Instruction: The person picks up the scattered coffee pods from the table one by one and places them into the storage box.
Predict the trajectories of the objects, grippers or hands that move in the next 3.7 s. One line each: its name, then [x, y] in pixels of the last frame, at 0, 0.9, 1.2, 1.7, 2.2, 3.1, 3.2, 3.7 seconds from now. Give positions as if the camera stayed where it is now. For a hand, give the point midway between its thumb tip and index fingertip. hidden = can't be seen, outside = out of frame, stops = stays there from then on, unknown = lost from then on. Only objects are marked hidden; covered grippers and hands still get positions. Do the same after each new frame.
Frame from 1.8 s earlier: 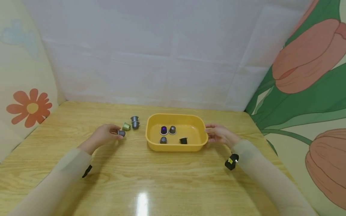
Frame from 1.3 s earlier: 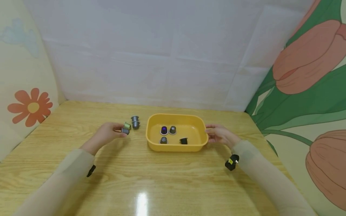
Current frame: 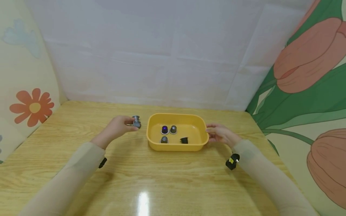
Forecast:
gray coffee pod: [137, 125] [146, 127] [149, 126] [152, 125] [154, 125] [161, 126] [162, 126] [165, 126]
left hand: [132, 124] [140, 125] [144, 125] [145, 124] [148, 124] [154, 125] [155, 125] [159, 125]

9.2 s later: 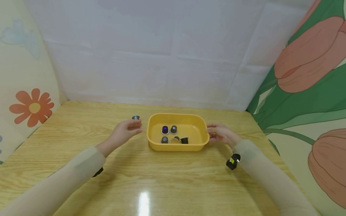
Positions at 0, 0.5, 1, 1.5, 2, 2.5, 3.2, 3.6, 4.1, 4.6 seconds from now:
left hand: [136, 125] [132, 125] [128, 124] [126, 123] [124, 123] [123, 124] [124, 124] [124, 125] [122, 126] [120, 125]

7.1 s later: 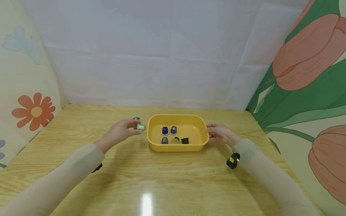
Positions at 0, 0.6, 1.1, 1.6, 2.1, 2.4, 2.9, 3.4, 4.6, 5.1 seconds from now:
green coffee pod: [141, 127] [144, 126] [149, 126] [154, 127] [159, 128] [161, 127] [163, 126] [166, 126] [176, 125] [180, 126]
left hand: [137, 126] [140, 126] [144, 126] [149, 127] [154, 128] [155, 127] [158, 126] [160, 126] [171, 125] [175, 126]

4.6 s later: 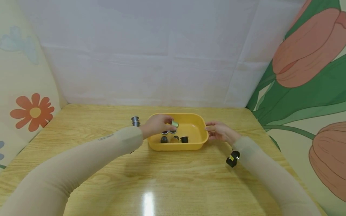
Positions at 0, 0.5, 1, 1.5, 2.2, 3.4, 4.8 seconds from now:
green coffee pod: [175, 124] [179, 125] [181, 126] [182, 127] [180, 132] stops
left hand: [170, 124] [174, 125] [176, 126] [177, 127] [177, 124] [169, 123] [148, 120]

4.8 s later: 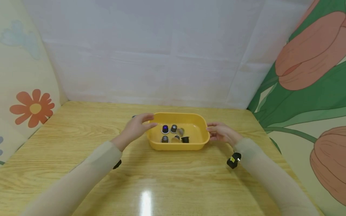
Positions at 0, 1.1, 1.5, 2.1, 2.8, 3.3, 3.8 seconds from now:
left hand: [149, 120] [135, 120] [132, 121] [133, 122] stops

